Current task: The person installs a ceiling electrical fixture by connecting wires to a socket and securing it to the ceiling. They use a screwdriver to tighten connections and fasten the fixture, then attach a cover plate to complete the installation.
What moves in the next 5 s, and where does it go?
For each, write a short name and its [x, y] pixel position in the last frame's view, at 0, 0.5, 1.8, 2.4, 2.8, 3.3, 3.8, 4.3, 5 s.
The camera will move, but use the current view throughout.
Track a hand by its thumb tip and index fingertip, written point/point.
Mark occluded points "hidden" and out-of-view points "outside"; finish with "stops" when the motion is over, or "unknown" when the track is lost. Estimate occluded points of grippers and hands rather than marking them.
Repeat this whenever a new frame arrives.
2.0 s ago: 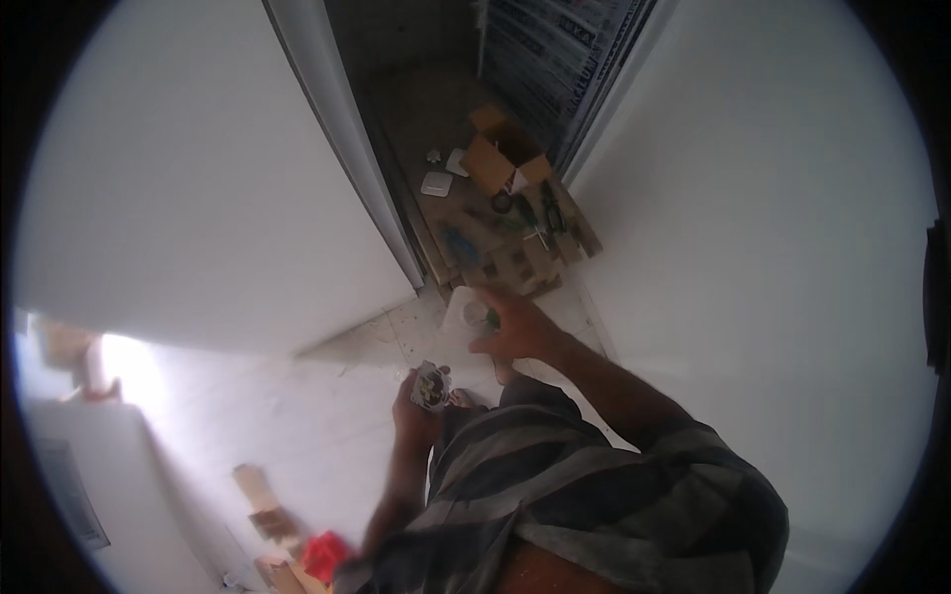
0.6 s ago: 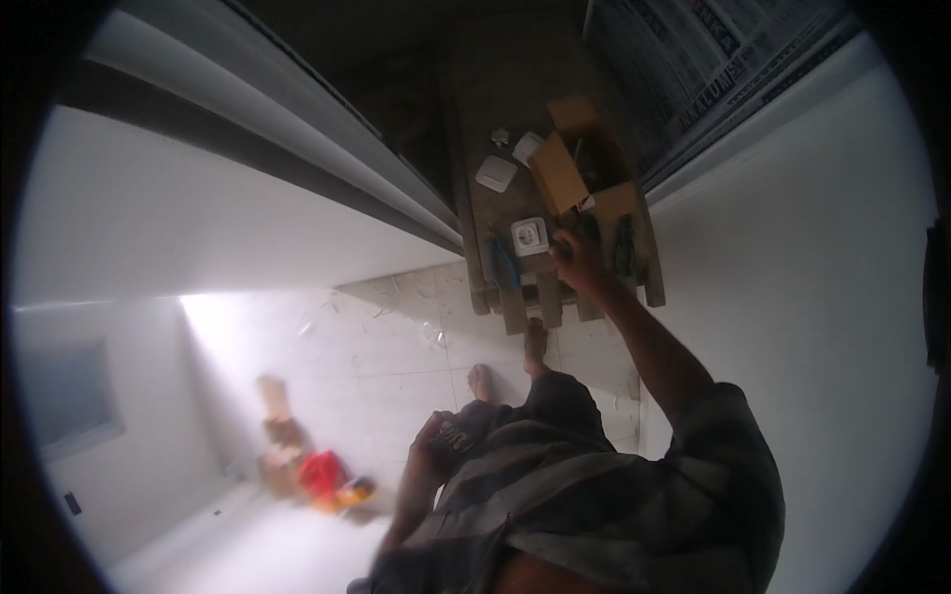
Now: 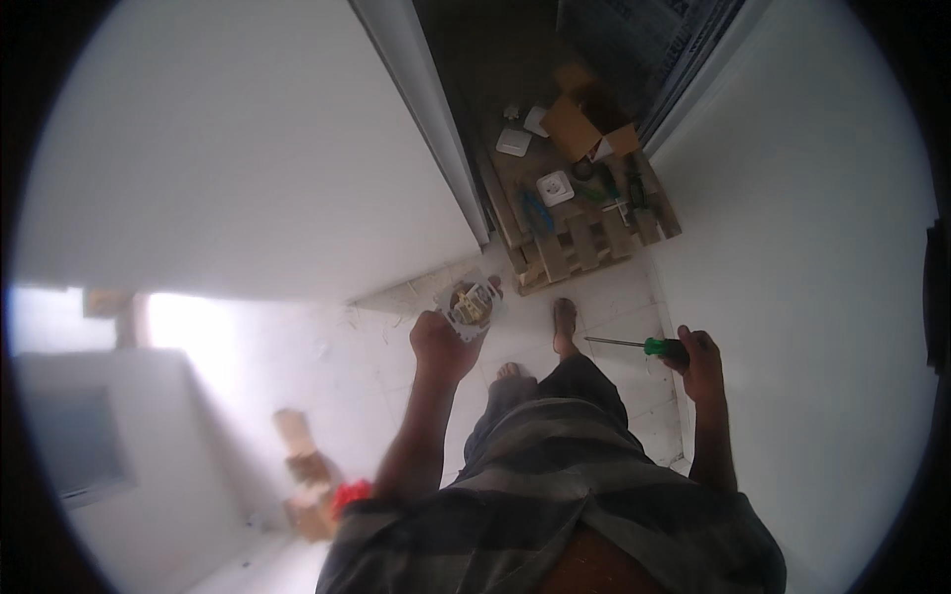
metal-framed socket mechanism: [471, 306] [433, 305] [474, 352] [471, 354] [474, 341] [494, 321] [504, 311] [494, 347] [510, 326]
green and black screwdriver: [651, 346] [601, 398] [587, 421] [581, 418] [586, 409] [580, 405] [602, 391] [610, 423] [604, 412]
left hand: [480, 316]/[483, 285] [417, 307]/[443, 252] [482, 345]/[502, 310] [436, 343]/[494, 304] [454, 345]/[500, 272] [459, 323]/[514, 275] [485, 301]/[521, 272] [487, 336]/[516, 291] [484, 315]/[526, 290]
right hand: [684, 327]/[681, 340] [616, 433]/[610, 390] [601, 457]/[605, 410] [621, 422]/[574, 427] [597, 435]/[612, 398] [577, 447]/[575, 412] [621, 416]/[612, 381] [612, 444]/[637, 402] [621, 435]/[604, 417]

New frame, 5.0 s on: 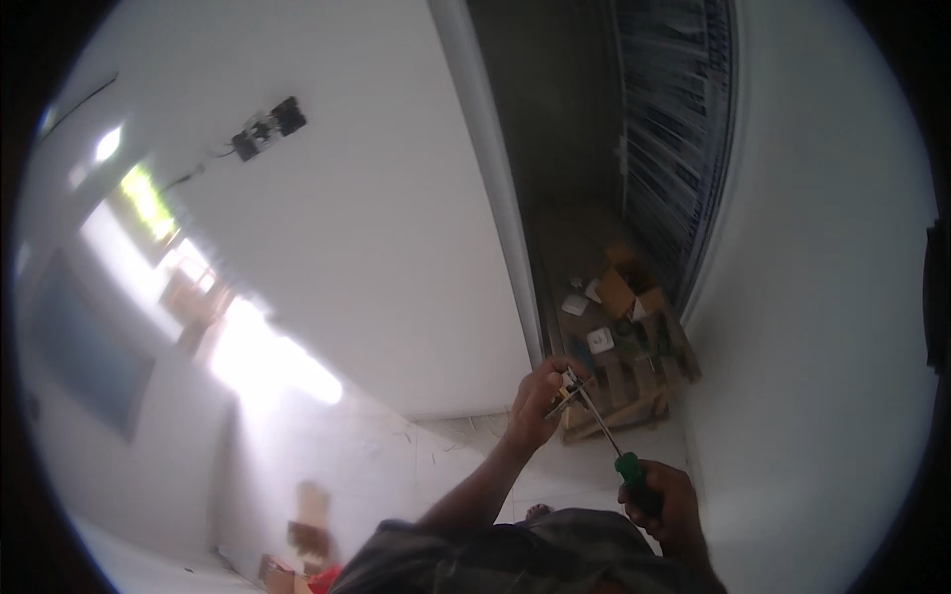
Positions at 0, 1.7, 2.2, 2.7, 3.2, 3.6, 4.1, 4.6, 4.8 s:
metal-framed socket mechanism: [566, 389] [553, 402] [557, 404] [540, 398] [526, 389] [534, 392] [544, 410] stops
green and black screwdriver: [627, 465] [621, 460] [623, 462] [612, 461] [597, 477] [591, 474] [593, 488] [595, 473] [592, 482]
left hand: [554, 373]/[576, 373] [544, 394]/[563, 392] [543, 393]/[566, 393] [534, 386]/[550, 386] [507, 373]/[533, 365] [509, 373]/[538, 366] [520, 393]/[556, 384] [528, 384]/[558, 375] [526, 385]/[562, 379]
right hand: [641, 480]/[627, 471] [627, 482]/[631, 455] [633, 479]/[630, 459] [622, 490]/[627, 460] [613, 496]/[613, 470] [605, 495]/[606, 468] [617, 498]/[596, 497] [605, 492]/[607, 467] [603, 501]/[601, 480]

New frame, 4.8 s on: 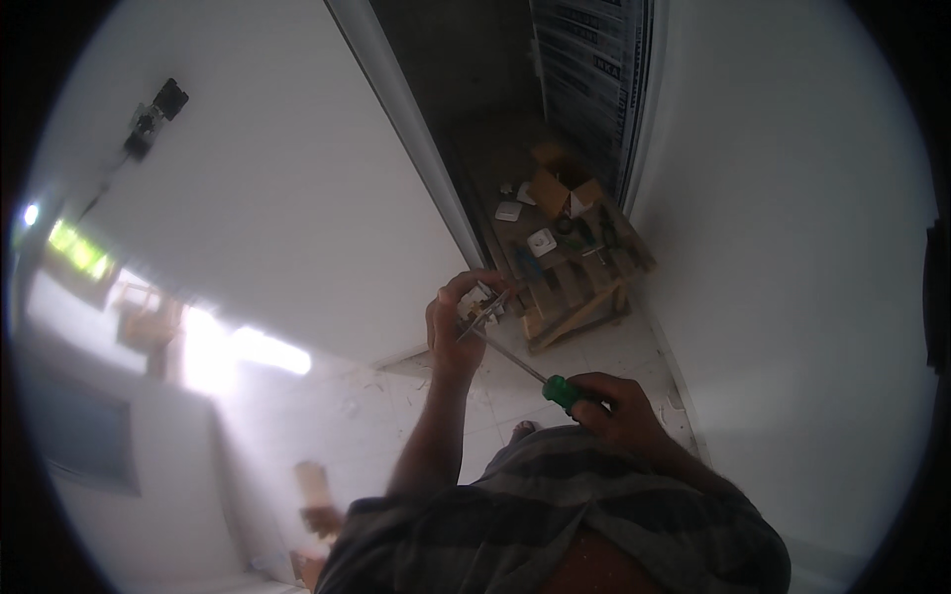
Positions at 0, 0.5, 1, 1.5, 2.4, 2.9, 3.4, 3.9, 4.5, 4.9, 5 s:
metal-framed socket mechanism: [480, 307] [476, 302] [484, 305] [521, 316] [519, 331] [520, 335] [514, 335] [516, 328] [502, 314] [480, 304] [477, 304]
green and black screwdriver: [556, 389] [553, 382] [570, 330] [558, 277] [529, 326] [527, 332] [516, 326] [531, 329] [541, 315] [571, 323] [573, 327]
left hand: [445, 290]/[492, 276] [435, 289]/[484, 275] [457, 291]/[482, 281] [573, 310]/[539, 269] [570, 318]/[534, 279] [566, 326]/[530, 286] [565, 326]/[526, 284] [558, 317]/[534, 286] [540, 312]/[517, 286] [468, 283]/[493, 274] [447, 282]/[476, 270]
right hand: [573, 411]/[567, 385] [574, 404]/[566, 376] [593, 348]/[602, 313] [552, 281]/[531, 218] [558, 299]/[508, 260] [537, 316]/[501, 265] [544, 306]/[504, 250] [536, 328]/[524, 275] [567, 327]/[576, 269] [596, 344]/[645, 300] [598, 346]/[648, 306]

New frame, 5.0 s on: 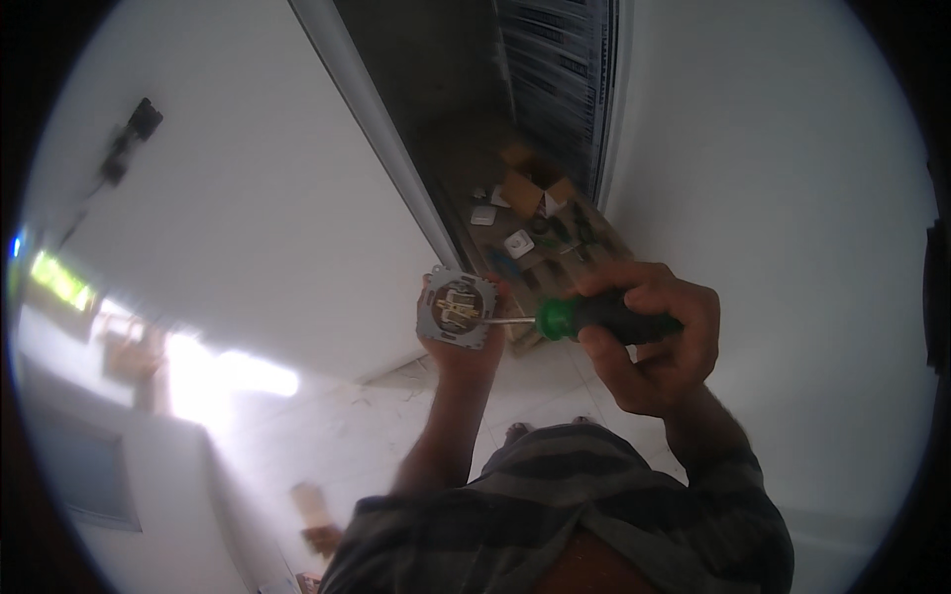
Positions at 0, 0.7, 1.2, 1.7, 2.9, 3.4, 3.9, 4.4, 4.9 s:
metal-framed socket mechanism: [458, 307] [429, 312] [438, 322] [454, 295] [484, 314] [479, 311] stops
green and black screwdriver: [554, 319] [559, 351] [544, 391] [533, 318] [477, 321] [478, 309] [503, 291] [488, 289] [478, 291]
left hand: [426, 287]/[454, 273] [373, 293]/[408, 277] [394, 294]/[444, 287] [471, 280]/[465, 271] [539, 307]/[511, 278] [536, 298]/[501, 269] [541, 300]/[508, 275] [534, 292]/[505, 272] [524, 294]/[502, 273]
right hand: [582, 337]/[630, 291] [598, 381]/[630, 347] [584, 386]/[555, 409] [549, 336]/[554, 291] [507, 333]/[468, 288] [529, 307]/[465, 259] [532, 282]/[472, 229] [497, 295]/[465, 215] [493, 287]/[467, 202]

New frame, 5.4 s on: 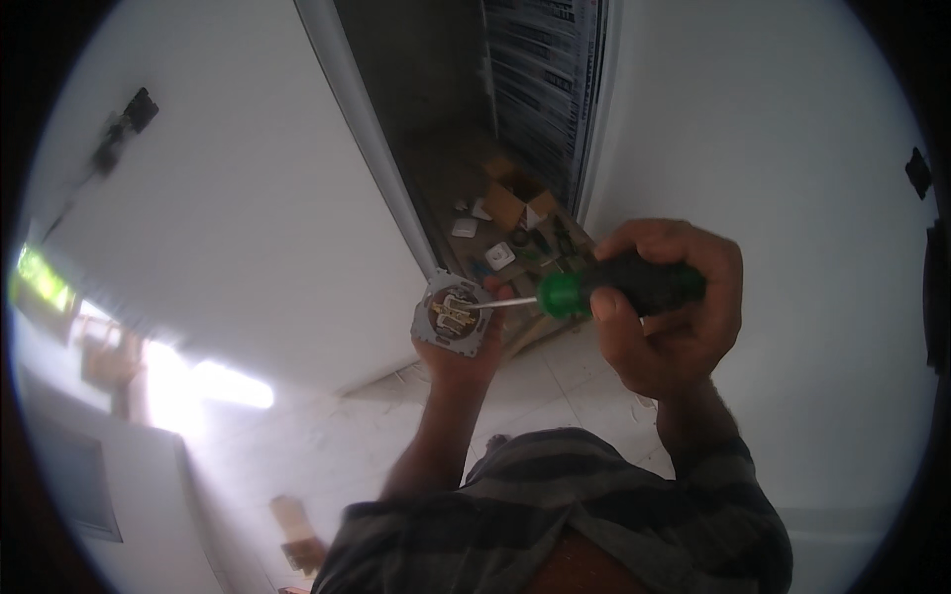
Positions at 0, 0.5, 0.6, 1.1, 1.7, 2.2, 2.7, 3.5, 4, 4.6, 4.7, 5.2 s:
metal-framed socket mechanism: [453, 312] [448, 314] [444, 316] [444, 338] [464, 313] [482, 314] [484, 315] [483, 318] [486, 330] [569, 315] [594, 313] [684, 327]
green and black screwdriver: [559, 296] [569, 314] [566, 316] [547, 394] [563, 314] [533, 272] [526, 272] [511, 254] [532, 268] [683, 265] [702, 265] [802, 324]
left hand: [443, 292]/[464, 279] [419, 301]/[452, 279] [423, 302]/[451, 281] [416, 308]/[449, 305] [470, 299]/[472, 289] [531, 304]/[505, 288] [532, 300]/[507, 283] [522, 305]/[501, 282] [497, 313]/[511, 294] [562, 283]/[589, 281] [583, 282]/[609, 281] [681, 295]/[700, 302]
right hand: [598, 298]/[648, 236] [612, 328]/[664, 292] [609, 334]/[658, 297] [582, 375]/[546, 405] [587, 331]/[596, 289] [570, 273]/[542, 234] [550, 256]/[528, 215] [519, 249]/[498, 200] [504, 255]/[486, 222] [654, 262]/[655, 219] [688, 268]/[695, 225] [806, 320]/[817, 282]

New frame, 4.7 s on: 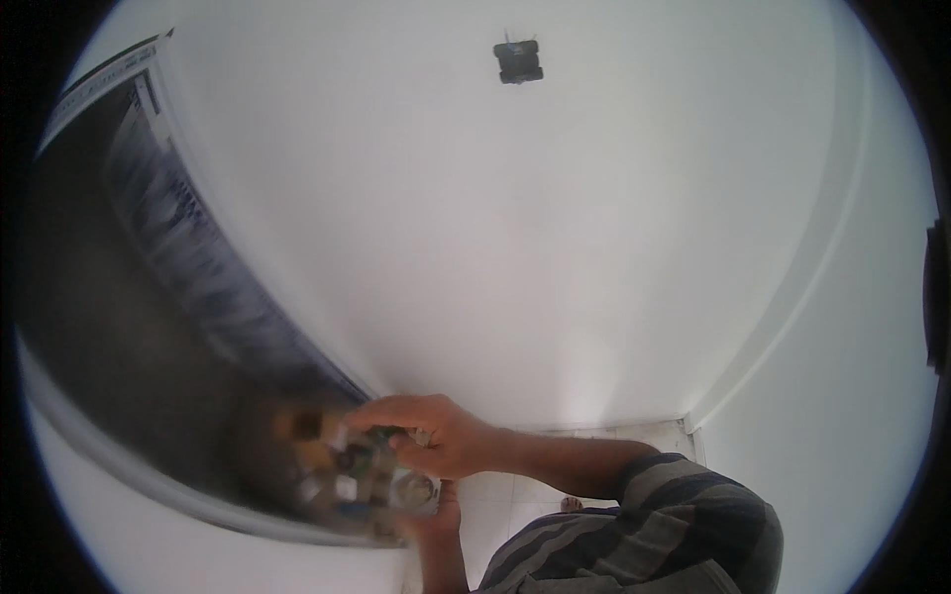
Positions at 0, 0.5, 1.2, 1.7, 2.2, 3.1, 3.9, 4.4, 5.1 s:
metal-framed socket mechanism: [415, 490] [484, 420] [554, 370] [812, 286] [716, 166] [619, 171] [640, 160] [632, 151] [634, 161]
green and black screwdriver: [391, 438] [525, 357] [611, 397] [785, 421] [739, 316] [674, 215] [688, 197] [676, 184] [680, 189]
left hand: [382, 482]/[399, 459] [455, 406]/[475, 389] [529, 296]/[596, 327] [671, 268]/[667, 238] [610, 168]/[596, 170] [608, 201]/[598, 208] [622, 182]/[614, 189] [603, 178]/[601, 177] [605, 184]/[593, 200]
right hand: [386, 452]/[352, 424] [530, 343]/[496, 315] [575, 409]/[566, 331] [766, 338]/[842, 276] [684, 218]/[748, 152] [625, 217]/[663, 138] [643, 202]/[674, 134] [636, 191]/[662, 130] [639, 202]/[664, 132]

